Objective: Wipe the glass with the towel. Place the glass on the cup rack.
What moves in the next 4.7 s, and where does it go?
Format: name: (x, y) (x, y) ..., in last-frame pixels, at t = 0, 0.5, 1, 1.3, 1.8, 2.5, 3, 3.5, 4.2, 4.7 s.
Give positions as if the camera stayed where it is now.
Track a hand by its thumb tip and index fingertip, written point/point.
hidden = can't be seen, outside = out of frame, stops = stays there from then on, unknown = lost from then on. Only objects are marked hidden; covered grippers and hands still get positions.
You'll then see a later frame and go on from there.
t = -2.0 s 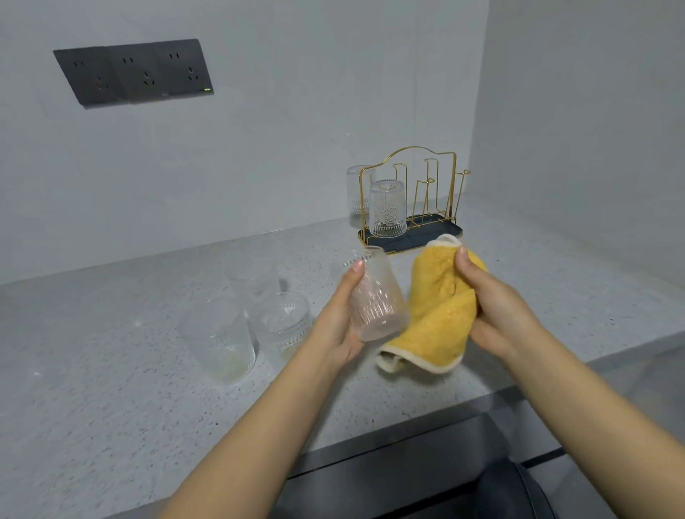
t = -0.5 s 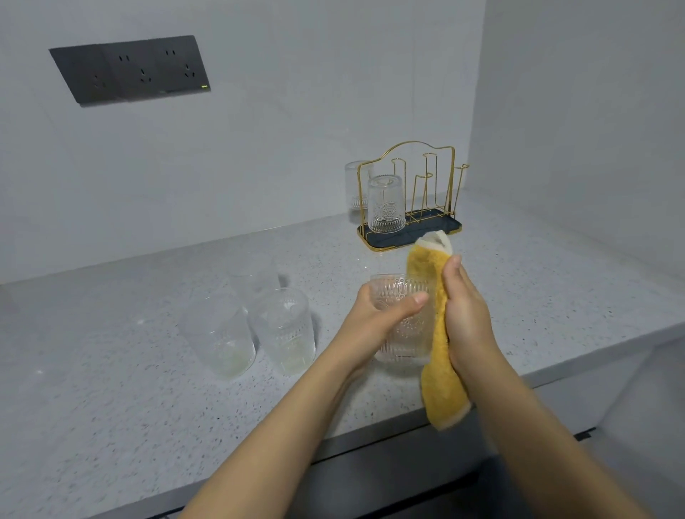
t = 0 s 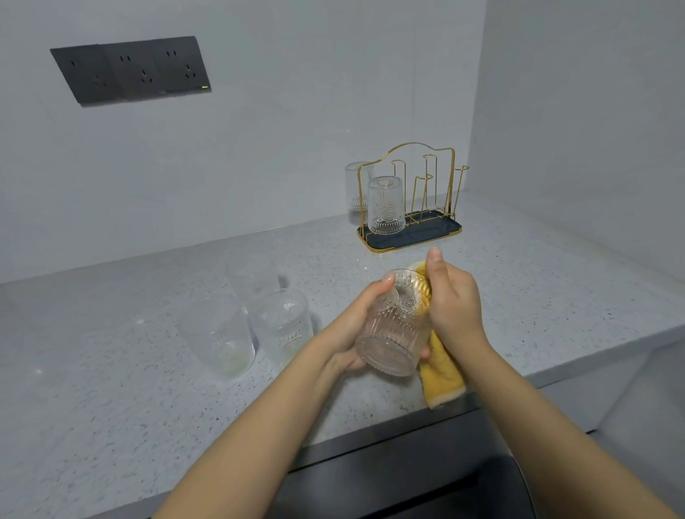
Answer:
yellow towel: (437, 358) (434, 340) (431, 338) (434, 335) (439, 332) (433, 327) (436, 311) (456, 270) (449, 266) (447, 274)
ribbed clear glass: (396, 322) (406, 293) (405, 293) (406, 284) (411, 281) (408, 280) (420, 257) (415, 158) (425, 188) (426, 201)
left hand: (403, 278)/(428, 298) (399, 275)/(411, 287) (398, 275)/(405, 289) (426, 301)/(389, 272) (424, 288)/(394, 271) (407, 267)/(404, 271) (417, 252)/(383, 241) (423, 133)/(394, 120) (448, 168)/(426, 151) (450, 181)/(428, 164)
right hand: (430, 248)/(427, 293) (444, 236)/(441, 278) (440, 235)/(443, 278) (449, 227)/(451, 272) (457, 222)/(457, 267) (459, 229)/(452, 269) (479, 221)/(465, 257) (497, 203)/(477, 235) (482, 209)/(465, 229) (487, 208)/(462, 224)

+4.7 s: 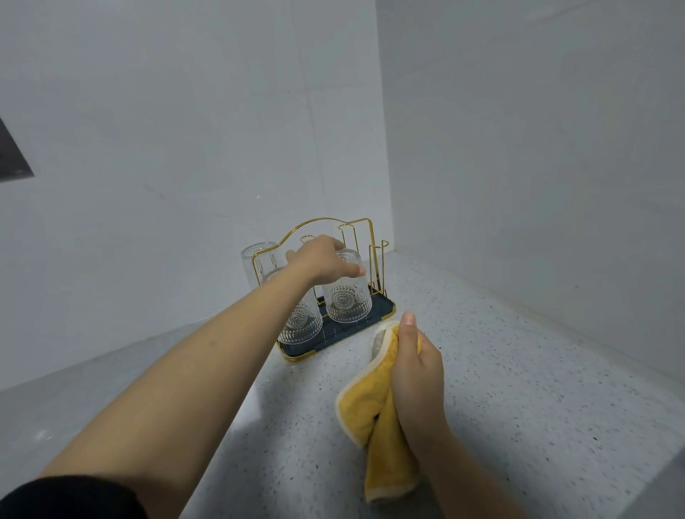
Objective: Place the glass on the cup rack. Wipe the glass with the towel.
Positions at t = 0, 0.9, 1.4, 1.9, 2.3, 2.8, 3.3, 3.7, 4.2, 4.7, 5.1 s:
yellow towel: (378, 412) outside outside outside outside outside outside outside outside outside outside
ribbed clear glass: (346, 287) (334, 302) stops
left hand: (367, 266)/(341, 243) (224, 399)/(218, 376) outside/(94, 500) outside/(119, 476) outside outside outside/(174, 508) outside outside outside outside
right hand: (413, 312)/(389, 324) (314, 377)/(283, 418) (249, 466)/outside outside outside outside outside/(209, 499) outside outside/(241, 507) outside/(268, 460) outside

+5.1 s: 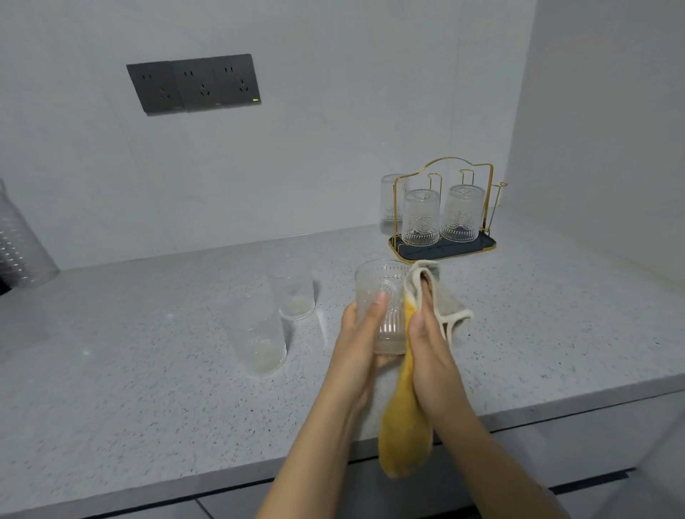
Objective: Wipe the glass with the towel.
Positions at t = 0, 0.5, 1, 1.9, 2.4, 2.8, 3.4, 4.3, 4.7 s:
yellow towel: (407, 385) (410, 383) (432, 375) (443, 358) (440, 369) (446, 376) (450, 363) (454, 383) (457, 371)
ribbed clear glass: (384, 307) (397, 322) (388, 298) (386, 314) (380, 315) (389, 304) (389, 299) (399, 311) (398, 300)
left hand: (394, 293)/(389, 292) (408, 319)/(382, 309) (383, 263)/(371, 272) (371, 289)/(375, 284) (367, 273)/(389, 300) (380, 267)/(390, 293) (378, 266)/(399, 295) (388, 272)/(400, 302) (384, 265)/(393, 280)
right hand: (414, 307)/(419, 270) (435, 301)/(447, 272) (428, 296)/(406, 297) (389, 312)/(368, 306) (378, 342)/(359, 313) (375, 343)/(357, 309) (376, 331)/(357, 294) (377, 348)/(361, 306) (385, 329)/(368, 298)

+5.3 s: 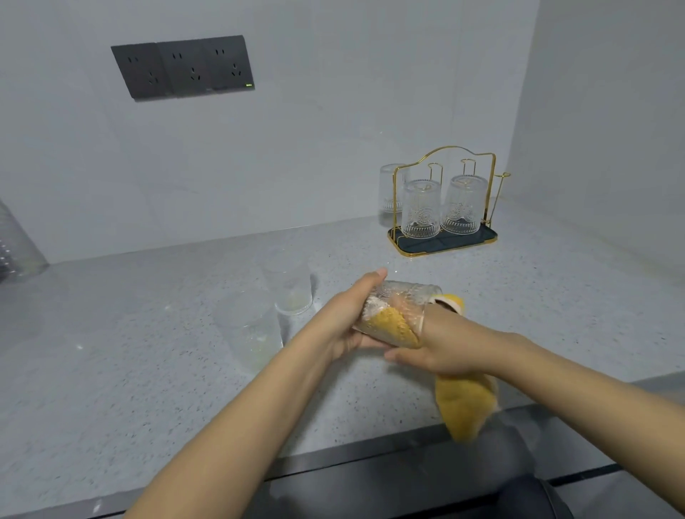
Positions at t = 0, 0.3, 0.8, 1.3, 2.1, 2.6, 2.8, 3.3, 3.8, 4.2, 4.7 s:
yellow towel: (460, 385) (455, 363) (458, 374) (487, 369) (431, 321) (400, 361) (402, 351) (421, 347) (423, 376) (429, 358) (427, 348)
ribbed clear glass: (396, 312) (397, 305) (395, 308) (402, 317) (374, 293) (373, 293) (370, 294) (385, 299) (392, 317) (402, 305) (403, 289)
left hand: (391, 273)/(402, 299) (385, 276)/(389, 274) (396, 282)/(390, 282) (400, 297)/(405, 294) (378, 276)/(396, 282) (381, 271)/(406, 278) (385, 276)/(409, 282) (402, 291)/(408, 291) (405, 295)/(416, 302) (406, 289)/(394, 290) (403, 279)/(395, 286)
right hand: (376, 351)/(357, 305) (391, 311)/(373, 294) (387, 321)/(370, 298) (403, 348)/(397, 326) (452, 254)/(446, 250) (426, 281)/(429, 263) (422, 274)/(426, 252) (442, 265)/(430, 245) (422, 260)/(403, 281) (436, 242)/(441, 286) (448, 235)/(449, 278)

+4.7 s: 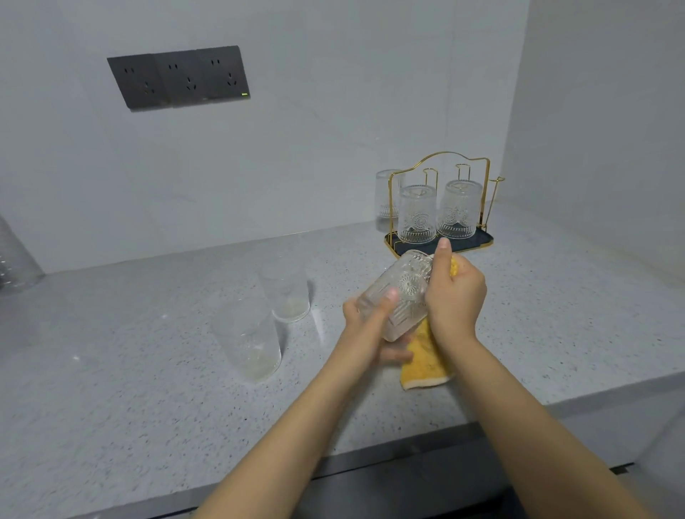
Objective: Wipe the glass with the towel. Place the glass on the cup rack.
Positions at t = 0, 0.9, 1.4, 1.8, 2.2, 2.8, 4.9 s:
yellow towel: (425, 353) (434, 342) (444, 332) (455, 318) (484, 275) hidden hidden
ribbed clear glass: (399, 294) (406, 289) (418, 276) (434, 257) (422, 179) hidden (427, 179)
left hand: (399, 285)/(391, 291) (385, 278)/(413, 300) (397, 263)/(412, 280) (442, 289)/(412, 245) (406, 164)/(394, 162) unknown
right hand: (443, 240)/(445, 283) (444, 236)/(450, 277) (459, 228)/(460, 268) (492, 213)/(488, 253) (520, 197)/(509, 229) unknown

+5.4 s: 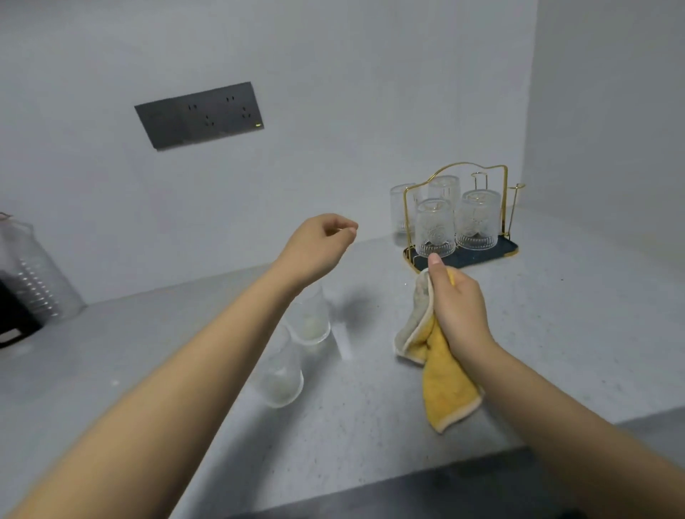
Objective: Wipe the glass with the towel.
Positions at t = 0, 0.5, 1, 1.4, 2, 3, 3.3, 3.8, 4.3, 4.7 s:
yellow towel: (433, 353) (393, 404) (357, 422) (414, 436) (408, 461) (420, 441) (402, 444) (388, 443) (406, 439) (398, 445)
ribbed clear glass: (275, 369) (295, 345) (339, 352) (384, 364) (371, 350) (383, 347) (372, 340) (358, 338) (369, 341) (367, 339)
left hand: (350, 228)/(360, 228) (299, 358)/(240, 318) (313, 354)/(306, 343) (360, 348)/(373, 348) (354, 330)/(375, 332) (371, 329)/(379, 331) (382, 337)/(376, 325) (358, 334)/(355, 322) (363, 344)/(370, 332) (359, 332)/(366, 329)
right hand: (433, 253)/(441, 289) (385, 306)/(381, 337) (353, 329)/(336, 319) (381, 323)/(367, 295) (383, 361)/(374, 318) (405, 332)/(386, 317) (385, 349)/(381, 305) (364, 355)/(356, 312) (385, 330)/(366, 308) (384, 349)/(380, 308)

